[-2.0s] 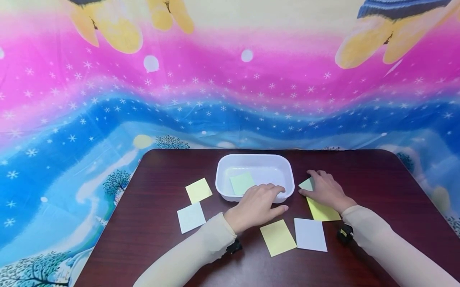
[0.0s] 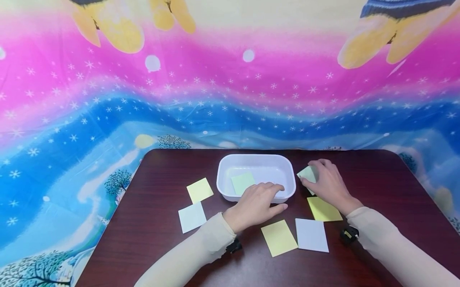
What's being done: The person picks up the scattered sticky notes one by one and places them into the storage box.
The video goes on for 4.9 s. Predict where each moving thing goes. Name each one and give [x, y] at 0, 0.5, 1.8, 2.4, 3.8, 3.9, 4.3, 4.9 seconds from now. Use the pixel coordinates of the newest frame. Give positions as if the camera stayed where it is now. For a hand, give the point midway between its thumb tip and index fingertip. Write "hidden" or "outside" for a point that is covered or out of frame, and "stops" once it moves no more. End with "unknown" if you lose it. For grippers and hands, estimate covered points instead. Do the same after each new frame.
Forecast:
light green sticky note pad: [309, 175] [309, 174] [309, 173] [308, 174] [296, 181] [295, 181] [291, 183] [287, 184]
left hand: [288, 198] [288, 198] [288, 198] [287, 196] [281, 192] [280, 192] [276, 191] [273, 191]
right hand: [309, 172] [309, 172] [309, 172] [308, 172] [295, 180] [293, 180] [289, 182] [285, 183]

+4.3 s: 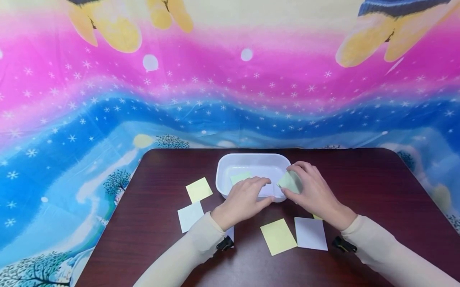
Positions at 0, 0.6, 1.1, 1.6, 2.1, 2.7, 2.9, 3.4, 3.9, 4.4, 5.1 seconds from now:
light green sticky note pad: [290, 182] [287, 183] [284, 182] [280, 181] [276, 178] [272, 174] [271, 173] [266, 173] [262, 176] [261, 179] [259, 182]
left hand: [275, 190] [272, 190] [268, 189] [265, 188] [259, 184] [255, 181] [254, 180] unknown
right hand: [288, 181] [284, 182] [281, 181] [277, 180] [273, 176] [270, 173] [268, 172] [263, 172] [259, 174] [258, 179] [256, 182]

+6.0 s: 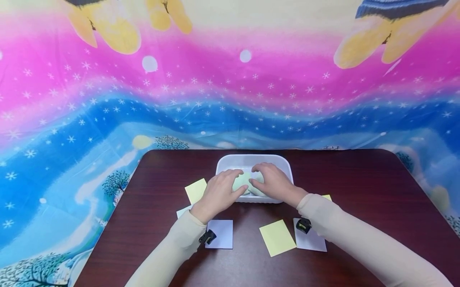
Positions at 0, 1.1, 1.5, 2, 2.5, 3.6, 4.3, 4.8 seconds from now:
left hand: [247, 180] [246, 187] [245, 191] [242, 196] [240, 199] [228, 196] [218, 192] [209, 188]
right hand: [253, 176] [253, 185] [251, 191] [252, 196] [252, 200] [247, 204] [243, 203] [241, 203]

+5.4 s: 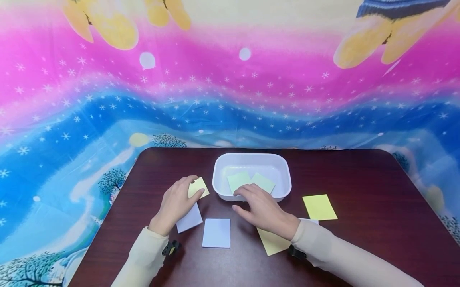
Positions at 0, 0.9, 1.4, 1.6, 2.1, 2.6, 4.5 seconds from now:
right hand: [236, 202] [229, 203] [225, 204] stops

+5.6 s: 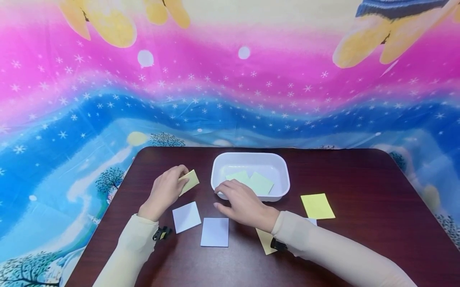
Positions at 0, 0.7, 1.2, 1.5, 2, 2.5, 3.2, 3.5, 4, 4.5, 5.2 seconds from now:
pale yellow sticky note pad: [187, 183] [186, 182] [189, 181] [191, 180] [197, 179] [201, 179] [208, 177] [211, 176] [216, 175] [219, 174] [224, 175]
left hand: [190, 178] [187, 179] [191, 178] [194, 178] [199, 176] [205, 176] [211, 174] [214, 173] [217, 173] [221, 172] [227, 172]
right hand: [217, 199] [217, 199] [218, 196] [220, 195] [226, 194] [229, 193] [233, 191] [234, 190] [238, 190] [242, 189] [244, 188]

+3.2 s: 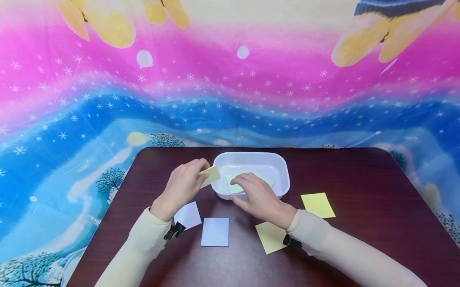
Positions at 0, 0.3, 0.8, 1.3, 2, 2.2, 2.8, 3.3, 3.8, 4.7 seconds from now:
pale yellow sticky note pad: [208, 177] [211, 176] [215, 175] [218, 174] [224, 175] [225, 175] [230, 173] [232, 175] [235, 176] [237, 179]
left hand: [211, 174] [213, 173] [217, 173] [221, 172] [226, 172] [228, 171] [231, 171] [234, 171] [238, 172] [242, 174]
right hand: [233, 191] [234, 190] [238, 190] [242, 189] [244, 188] [246, 187] unknown

